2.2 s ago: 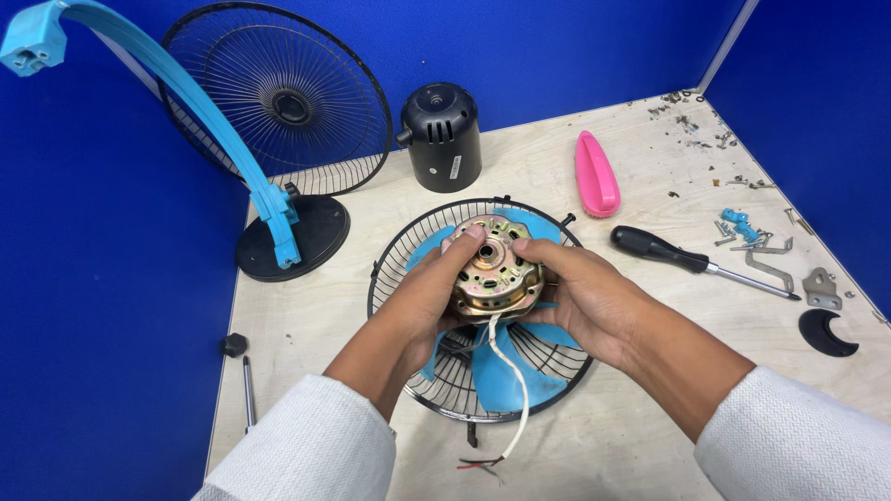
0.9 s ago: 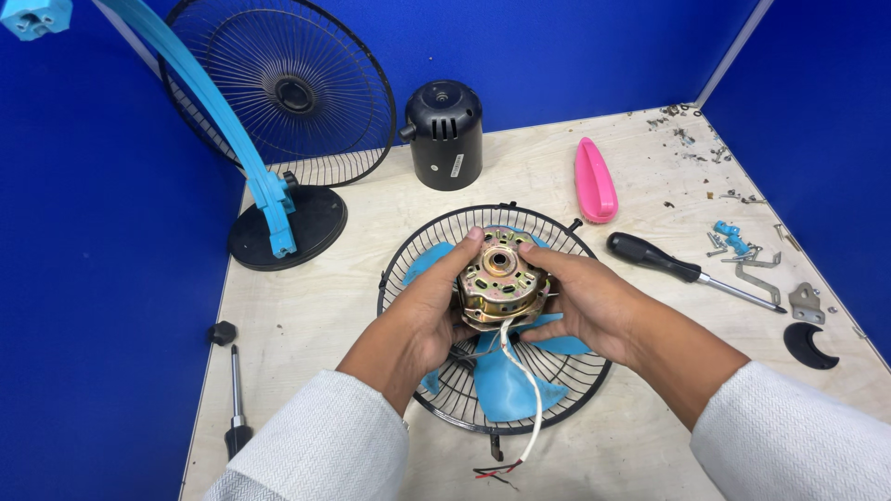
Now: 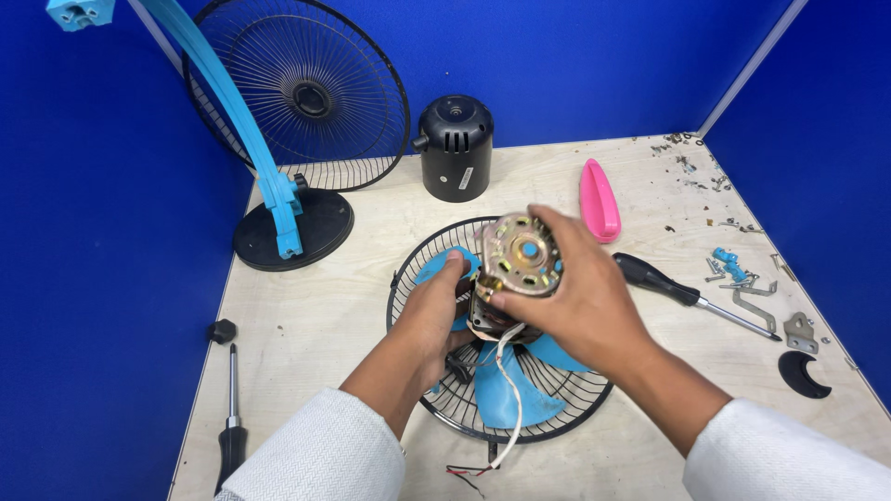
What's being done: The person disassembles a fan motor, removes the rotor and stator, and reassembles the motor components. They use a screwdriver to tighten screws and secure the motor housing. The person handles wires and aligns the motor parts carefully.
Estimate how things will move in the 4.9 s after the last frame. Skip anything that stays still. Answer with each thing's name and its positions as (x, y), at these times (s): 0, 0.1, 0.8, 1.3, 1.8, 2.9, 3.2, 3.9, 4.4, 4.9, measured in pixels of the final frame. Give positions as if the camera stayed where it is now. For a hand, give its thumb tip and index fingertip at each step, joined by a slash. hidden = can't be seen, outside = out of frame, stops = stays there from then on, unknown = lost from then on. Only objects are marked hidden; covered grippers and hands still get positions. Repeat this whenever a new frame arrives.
brass motor end cover: (521, 256) (567, 217) (656, 294) (789, 289) (753, 286) (506, 290) (504, 288) stops
black plastic ring: hidden (513, 291) (513, 274) (702, 365) hidden (714, 345) stops
left hand: (454, 251)/(475, 268) (493, 267)/(469, 253) (534, 325)/(498, 248) (705, 418)/(688, 338) (689, 415)/(679, 342) (484, 275)/(479, 297) (484, 262)/(484, 278) (483, 275)/(474, 270) (477, 285)/(468, 281) (440, 289)/(456, 285)
right hand: (496, 305)/(538, 208) (534, 261)/(588, 172) (618, 322)/(686, 265) (745, 308)/(829, 259) (717, 321)/(762, 248) (541, 255)/(547, 237) (528, 266)/(515, 285) (529, 257)/(510, 260) (518, 261)/(507, 259) (523, 254)/(508, 258)

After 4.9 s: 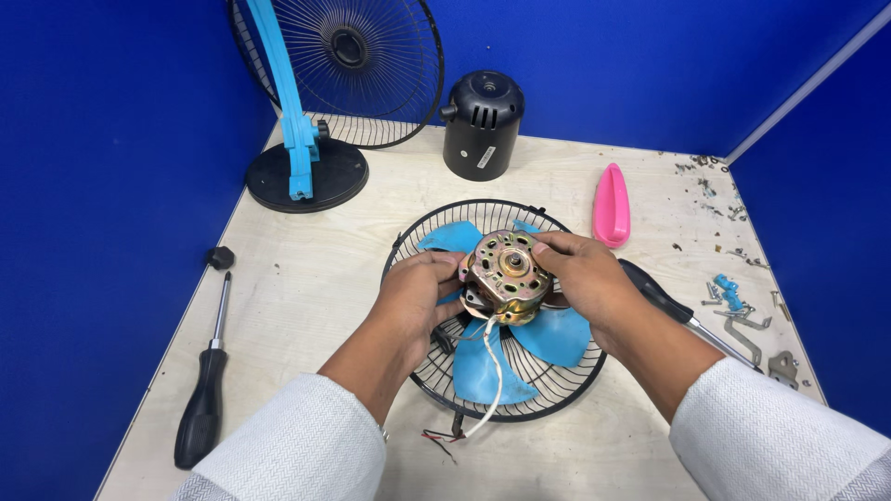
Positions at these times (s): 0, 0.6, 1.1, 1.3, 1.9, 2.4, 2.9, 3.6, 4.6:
brass motor end cover: (507, 271) (519, 221) (412, 216) (417, 228) (419, 246) (417, 251) (446, 247) (432, 243) (512, 261)
small round black cap: (509, 275) (509, 275) (517, 266) (519, 269) (522, 254) (515, 263) (659, 284) (758, 361) (758, 361)
left hand: (449, 263)/(465, 262) (433, 219)/(458, 239) (379, 198)/(397, 205) (385, 212)/(402, 219) (390, 226)/(405, 237) (386, 232)/(404, 244) (415, 230)/(434, 241) (399, 228)/(413, 233) (489, 256)/(482, 286)
right hand: (538, 244)/(521, 246) (502, 269)/(530, 148) (513, 285)/(524, 243) (509, 287)/(521, 252) (512, 273)/(512, 238) (507, 281)/(511, 255) (647, 302)/(658, 280) (498, 281)/(505, 250) (544, 265)/(547, 247)

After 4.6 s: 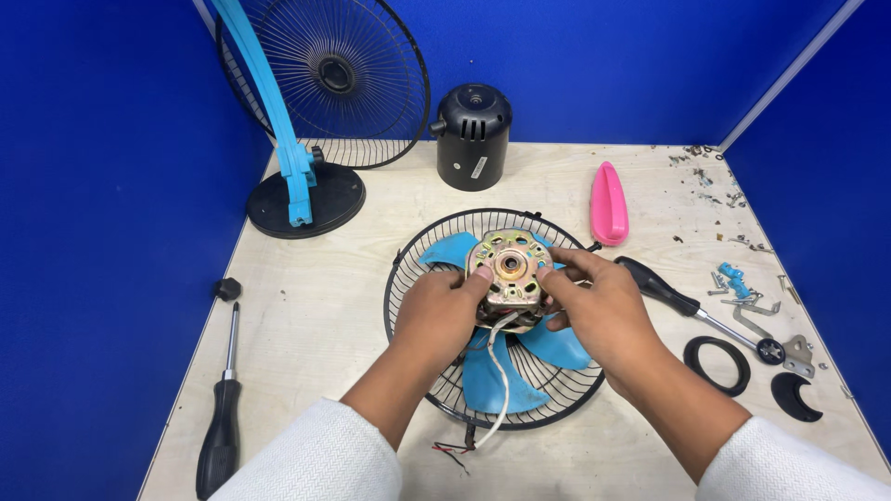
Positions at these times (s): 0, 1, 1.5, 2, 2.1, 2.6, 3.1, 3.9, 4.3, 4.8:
brass motor end cover: (510, 270) (509, 283) (508, 285) (509, 284) (509, 285) (508, 285) (507, 290) (496, 287) (499, 292) (504, 297)
fan motor with blue blades and white cable: (510, 299) (505, 311) (503, 308) (505, 309) (506, 309) (506, 305) (503, 308) (490, 309) (496, 315) (501, 321)
left hand: (487, 267)/(482, 297) (481, 260)/(472, 271) (476, 251)/(479, 279) (489, 259)/(490, 275) (487, 260)/(490, 273) (493, 250)/(491, 268) (507, 267)/(497, 290) (477, 244)/(470, 260) (484, 246)/(503, 272) (499, 260)/(506, 284)
right hand: (542, 272)/(544, 254) (546, 262)/(553, 263) (506, 327)/(499, 235) (547, 265)/(536, 284) (546, 263)/(527, 288) (533, 256)/(523, 272) (533, 259)/(531, 268) (523, 254)/(504, 252) (524, 267)/(506, 271) (524, 276)/(512, 272)

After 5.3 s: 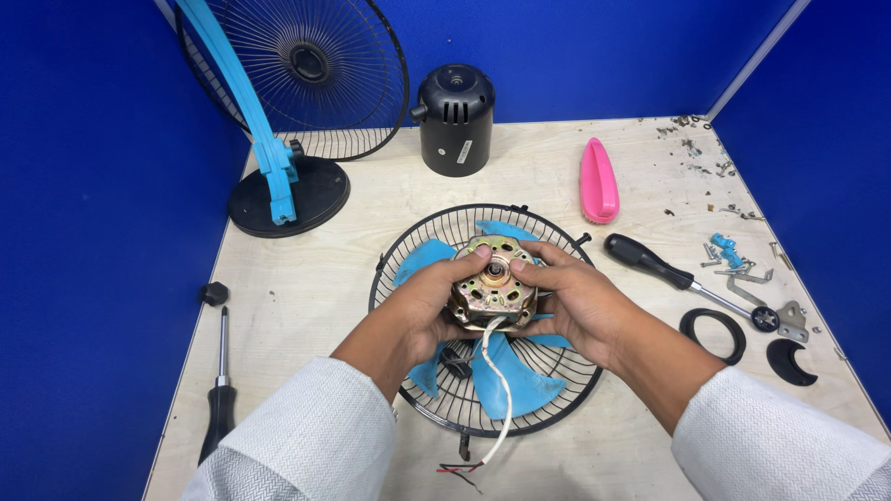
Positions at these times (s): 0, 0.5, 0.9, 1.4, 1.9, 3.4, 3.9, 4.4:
brass motor end cover: (494, 281) (496, 278) (500, 275) (495, 274) (488, 277) (506, 311) (506, 316) (513, 308)
fan motor with blue blades and white cable: (493, 306) (495, 305) (499, 299) (496, 297) (491, 297) (480, 268) (484, 270) (497, 263)
left hand: (482, 245)/(493, 271) (486, 242)/(489, 270) (491, 245)/(500, 271) (489, 245)/(493, 272) (481, 247)/(487, 273) (518, 316)/(463, 247) (525, 330)/(471, 249) (508, 346)/(511, 232)
right hand: (514, 259)/(513, 250) (517, 257)/(511, 257) (637, 279)/(619, 277) (738, 293)/(730, 282) (709, 263)/(718, 256) (546, 278)/(536, 257) (548, 291)/(534, 266) (545, 287)/(534, 256)

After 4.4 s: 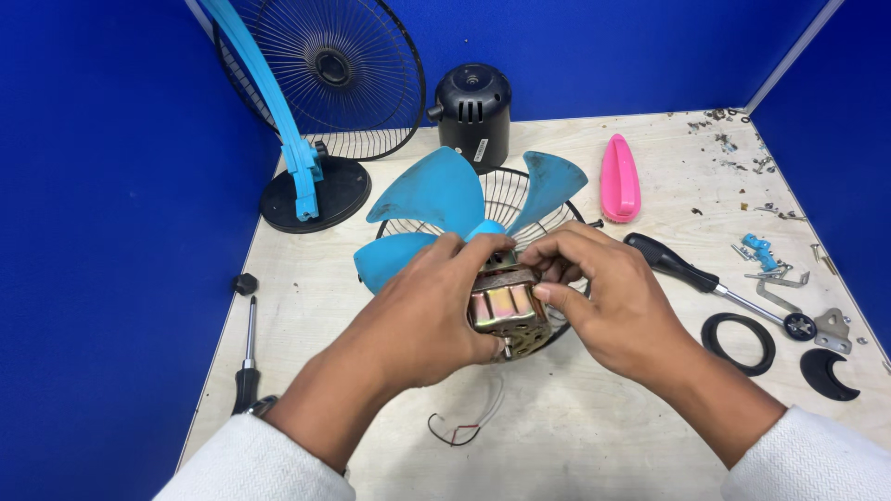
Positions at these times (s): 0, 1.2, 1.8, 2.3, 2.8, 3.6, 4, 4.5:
brass motor end cover: (510, 316) (521, 297) (521, 290) (535, 289) (534, 289) stops
fan motor with blue blades and white cable: (494, 270) (501, 255) (503, 247) (516, 247) (520, 245) (520, 244) (515, 243) (508, 248)
small metal screw: hidden hidden hidden hidden hidden hidden (758, 245) (516, 230)
left hand: (500, 355)/(509, 240) (527, 331)/(502, 255) (530, 323)/(504, 246) (541, 322)/(519, 242) (539, 322)/(518, 246) stops
right hand: (545, 295)/(534, 264) (530, 280)/(528, 251) (734, 254)/(733, 246) (754, 273)/(760, 262) (750, 275)/(754, 269) (757, 275)/(763, 269) (759, 249)/(767, 246) (523, 237)/(519, 227)

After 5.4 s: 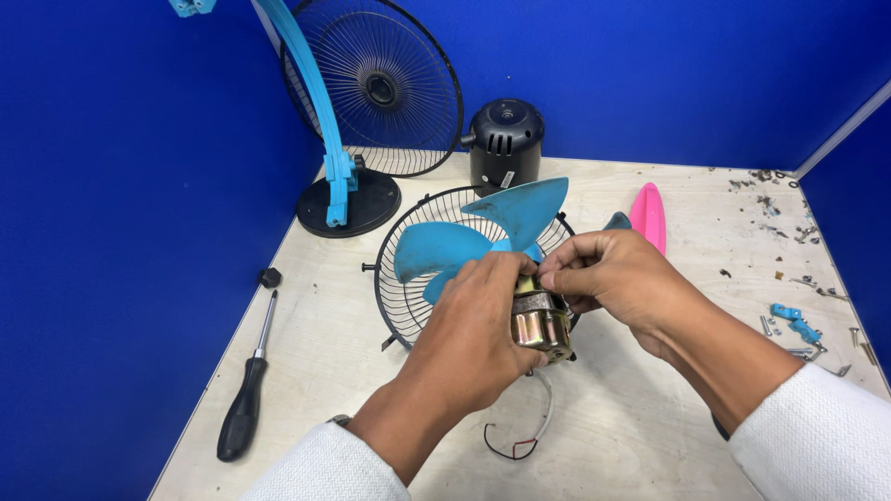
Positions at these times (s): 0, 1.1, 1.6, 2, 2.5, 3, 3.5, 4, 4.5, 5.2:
left hand: (548, 366)/(533, 276) (547, 367)/(531, 296) (547, 371)/(534, 294) (549, 369)/(535, 293) (551, 371)/(535, 296) (543, 367)/(538, 286) (544, 363)/(543, 289) (545, 360)/(539, 282) (539, 362)/(539, 282) (540, 357)/(527, 275)
right hand: (547, 277)/(545, 277) (550, 282)/(548, 290) (549, 285)/(550, 290) (549, 284)/(549, 288) (550, 279)/(548, 291) (559, 300)/(547, 282) (578, 307)/(569, 281) (555, 328)/(561, 298) (559, 310)/(555, 295) (562, 291)/(545, 277)

